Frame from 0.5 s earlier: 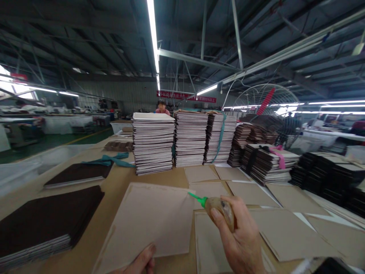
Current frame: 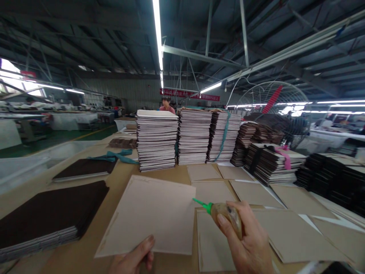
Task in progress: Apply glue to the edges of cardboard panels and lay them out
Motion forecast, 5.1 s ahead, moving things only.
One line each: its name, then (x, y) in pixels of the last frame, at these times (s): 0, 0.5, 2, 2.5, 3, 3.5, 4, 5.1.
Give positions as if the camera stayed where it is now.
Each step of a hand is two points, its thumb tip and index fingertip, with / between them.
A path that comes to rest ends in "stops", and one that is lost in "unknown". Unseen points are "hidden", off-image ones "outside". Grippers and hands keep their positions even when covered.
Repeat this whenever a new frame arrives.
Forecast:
glue bottle with green nozzle: (225, 216) (225, 213) (221, 242) (219, 244) (219, 253) (219, 247) (220, 241) (220, 235)
right hand: (223, 214)/(226, 206) (224, 215)/(226, 207) (219, 241)/(218, 231) (218, 248)/(216, 238) (217, 253)/(216, 243) (219, 252)/(217, 242) (220, 245)/(218, 232) (219, 238)/(219, 225)

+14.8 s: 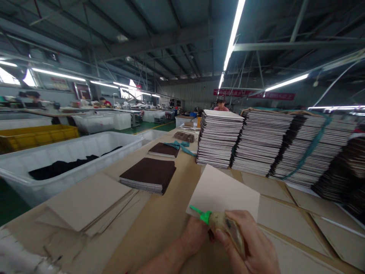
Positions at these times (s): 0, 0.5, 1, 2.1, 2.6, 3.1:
glue bottle with green nozzle: (226, 229) (230, 228) (229, 235) (238, 218) (233, 222) (244, 211)
left hand: (217, 216)/(217, 220) (219, 217)/(219, 230) unknown
right hand: (221, 232)/(221, 220) (225, 231)/(226, 217) (227, 234)/(226, 221) (234, 220)/(236, 207) (231, 221)/(232, 209) (241, 210)/(243, 199)

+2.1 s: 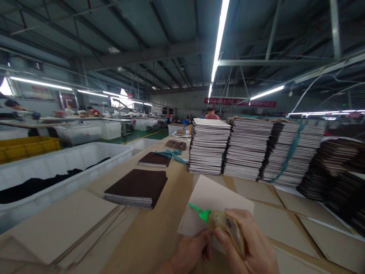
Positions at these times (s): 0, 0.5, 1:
glue bottle with green nozzle: (226, 228) (221, 234) (231, 220)
right hand: (222, 232)/(223, 217) (219, 233)/(220, 219) (228, 220)/(230, 208)

